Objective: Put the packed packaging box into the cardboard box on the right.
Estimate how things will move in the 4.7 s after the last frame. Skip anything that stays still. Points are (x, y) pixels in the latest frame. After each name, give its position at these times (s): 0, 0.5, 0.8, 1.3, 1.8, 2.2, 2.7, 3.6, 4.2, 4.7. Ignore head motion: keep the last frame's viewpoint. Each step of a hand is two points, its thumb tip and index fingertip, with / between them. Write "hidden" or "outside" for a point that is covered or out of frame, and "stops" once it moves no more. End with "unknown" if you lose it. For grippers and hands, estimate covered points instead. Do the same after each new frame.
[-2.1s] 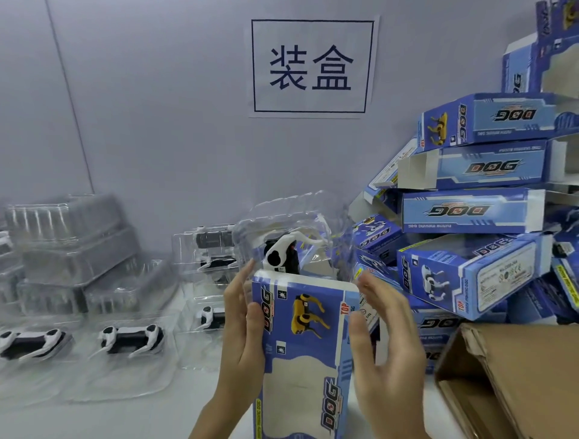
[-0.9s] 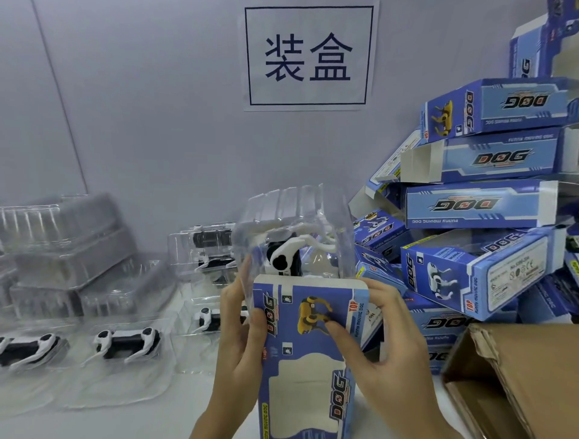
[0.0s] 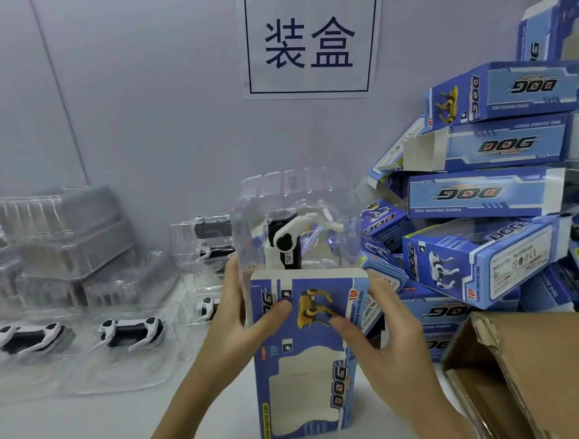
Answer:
blue DOG packaging box: (306, 358) (301, 355) (302, 357) (300, 354) (298, 353) (295, 348) (293, 353) (289, 361) (303, 359) (306, 364)
toy dog in clear plastic tray: (294, 240) (274, 249) (272, 249) (281, 253) (282, 252) (283, 249) (289, 371) (289, 388) (314, 382) (294, 324)
left hand: (295, 302)/(269, 247) (286, 305)/(269, 276) (284, 300)/(267, 266) (285, 302)/(228, 226) (279, 297)/(219, 228) (260, 257)/(231, 224) (267, 293)/(252, 272) (275, 327)/(276, 300) (260, 312)/(280, 285) (321, 340)/(299, 288)
right hand: (337, 312)/(343, 272) (337, 314)/(335, 292) (335, 315)/(337, 291) (334, 308)/(326, 302) (332, 314)/(333, 285) (330, 328)/(347, 276) (330, 322)/(362, 257) (309, 344)/(338, 274) (332, 318)/(329, 299) (353, 297)/(332, 296)

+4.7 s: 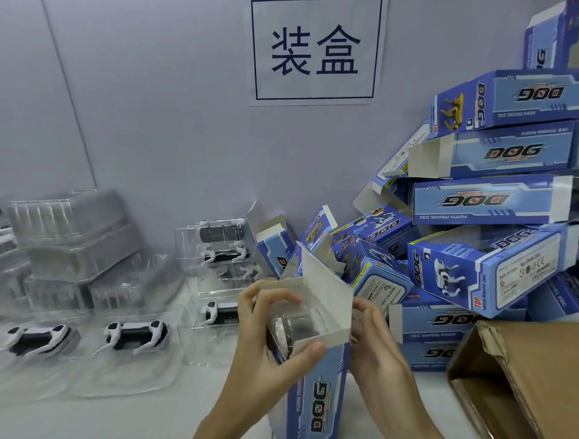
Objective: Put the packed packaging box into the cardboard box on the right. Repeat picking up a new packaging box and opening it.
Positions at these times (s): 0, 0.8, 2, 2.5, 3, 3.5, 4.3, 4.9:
blue DOG packaging box: (310, 371) (327, 378) (324, 368) (324, 370) (323, 372) (323, 375) (327, 374) (324, 361)
toy dog in clear plastic tray: (299, 330) (320, 326) hidden hidden hidden hidden hidden hidden
left hand: (325, 347)/(303, 295) (298, 331)/(300, 302) (286, 320)/(291, 286) (297, 325)/(307, 319) (301, 327)/(306, 326) (305, 332)/(307, 332) (317, 342)/(314, 318) (300, 320)/(285, 313)
right hand: (358, 304)/(336, 303) (352, 325)/(345, 324) (341, 336)/(353, 321) (363, 325)/(372, 309) (367, 328)/(356, 325) (366, 328)/(363, 340) (364, 320)/(338, 313) (361, 318)/(347, 305)

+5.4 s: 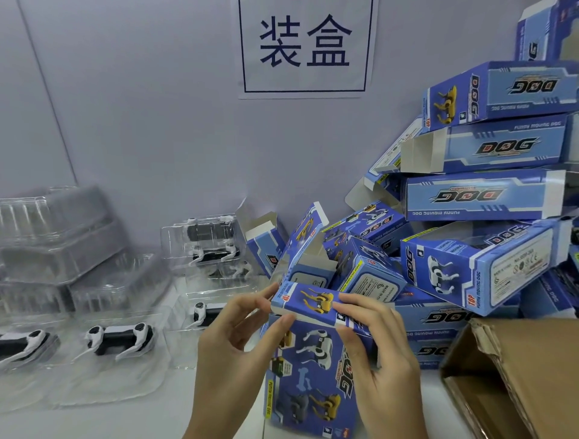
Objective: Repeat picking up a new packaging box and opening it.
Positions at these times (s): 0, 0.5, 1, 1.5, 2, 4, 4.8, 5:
blue DOG packaging box: (315, 362) (320, 363) (320, 363) (319, 367) (278, 339) hidden hidden hidden
blue DOG packaging box: (306, 265) (306, 265) (306, 265) (306, 265) (306, 265) (306, 265) (287, 293) (283, 289)
left hand: (288, 321)/(271, 318) (270, 315)/(262, 325) (271, 318)/(276, 315) (298, 342)/(286, 306) (383, 408)/(362, 338) (276, 328)/(300, 342) (257, 323)/(261, 325) (251, 315)/(253, 310)
right hand: (345, 324)/(337, 304) (342, 322)/(334, 305) (341, 322)/(333, 310) (352, 320)/(335, 312) (367, 300)/(330, 310) outside (274, 283)/(313, 239) (269, 286)/(291, 264)

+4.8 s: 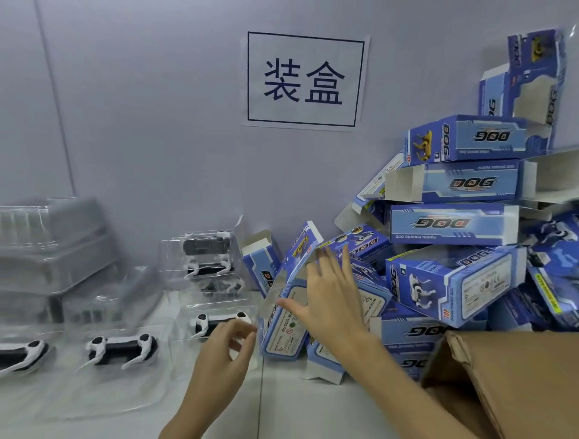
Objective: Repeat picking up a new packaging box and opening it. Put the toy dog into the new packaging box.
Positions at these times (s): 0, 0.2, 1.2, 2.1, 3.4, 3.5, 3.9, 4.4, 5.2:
blue DOG packaging box: (289, 303) (286, 299) (316, 348) (294, 342) (312, 367) stops
toy dog in clear plastic tray: (219, 324) (219, 324) (219, 324) (219, 324) (227, 326) (229, 321) (241, 255) (301, 228) (353, 224)
left hand: (254, 335)/(258, 336) (248, 326)/(251, 322) (299, 356)/(278, 301) (270, 325)/(267, 304) (238, 369)/(233, 344) (241, 346)/(231, 336) (250, 282)/(239, 269) (297, 265)/(296, 247) (267, 325)/(277, 323)
right hand: (272, 295)/(308, 256) (268, 299)/(288, 279) (349, 325)/(372, 279) (313, 371)/(337, 305) (374, 346)/(357, 319) (383, 323)/(362, 313) (424, 292)/(384, 281) (354, 219)/(345, 210) (373, 224)/(371, 219)

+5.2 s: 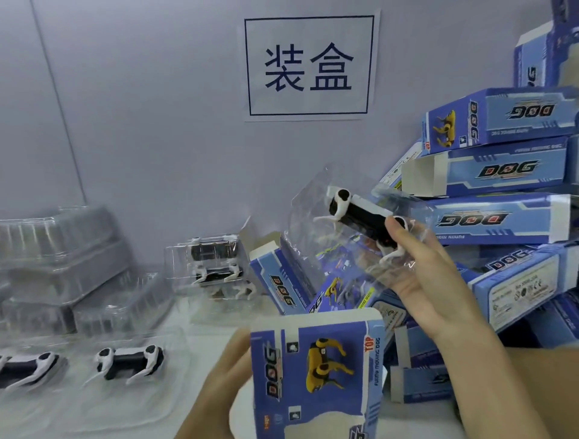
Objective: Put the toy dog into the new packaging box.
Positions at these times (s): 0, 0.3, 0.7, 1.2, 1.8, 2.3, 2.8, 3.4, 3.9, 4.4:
blue DOG packaging box: (317, 389) (296, 383) (294, 392) (291, 400) (287, 397) (293, 396) (297, 389) (293, 398) (293, 389) (290, 393)
toy dog in clear plastic tray: (362, 224) (335, 227) (315, 269) (301, 273) (285, 277) (300, 275) (318, 276) (309, 282) (304, 274) (287, 277)
left hand: (271, 339)/(281, 337) (286, 411)/(238, 345) (277, 402)/(236, 333) (281, 395)/(256, 321) (277, 379)/(236, 312) (283, 383)/(263, 321) (287, 382)/(274, 321) (275, 373)/(266, 327) (277, 369)/(262, 333) (276, 370)/(243, 318)
right hand: (387, 223)/(385, 216) (366, 230)/(371, 193) (334, 272)/(298, 230) unknown

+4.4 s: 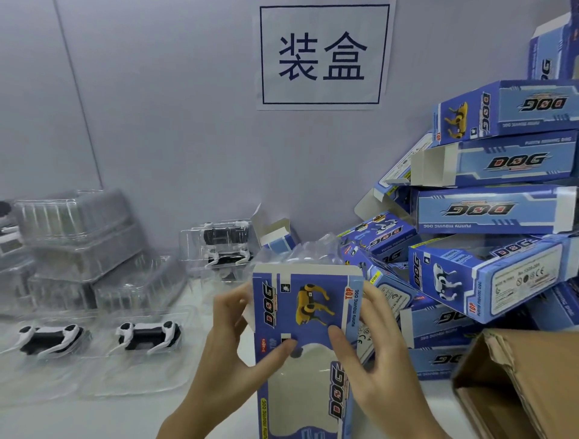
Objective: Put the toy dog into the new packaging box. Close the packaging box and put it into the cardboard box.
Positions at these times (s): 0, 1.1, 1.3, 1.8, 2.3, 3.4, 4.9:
blue DOG packaging box: (305, 360) (309, 360) (315, 361) (305, 369) (307, 364) (318, 379) (314, 381)
toy dog in clear plastic tray: (303, 256) (305, 392) (312, 392) (302, 326) (305, 334) (315, 338) hidden
left hand: (291, 341)/(260, 294) (293, 342)/(277, 304) (304, 343)/(304, 309) (271, 346)/(303, 324) (284, 333)/(250, 274) (273, 329)/(294, 326) (273, 338)/(285, 328)
right hand: (328, 324)/(327, 292) (325, 326)/(335, 304) (333, 328)/(340, 286) (285, 392)/(339, 300) (314, 378)/(331, 302) (357, 331)/(346, 321) (346, 349)/(346, 341)

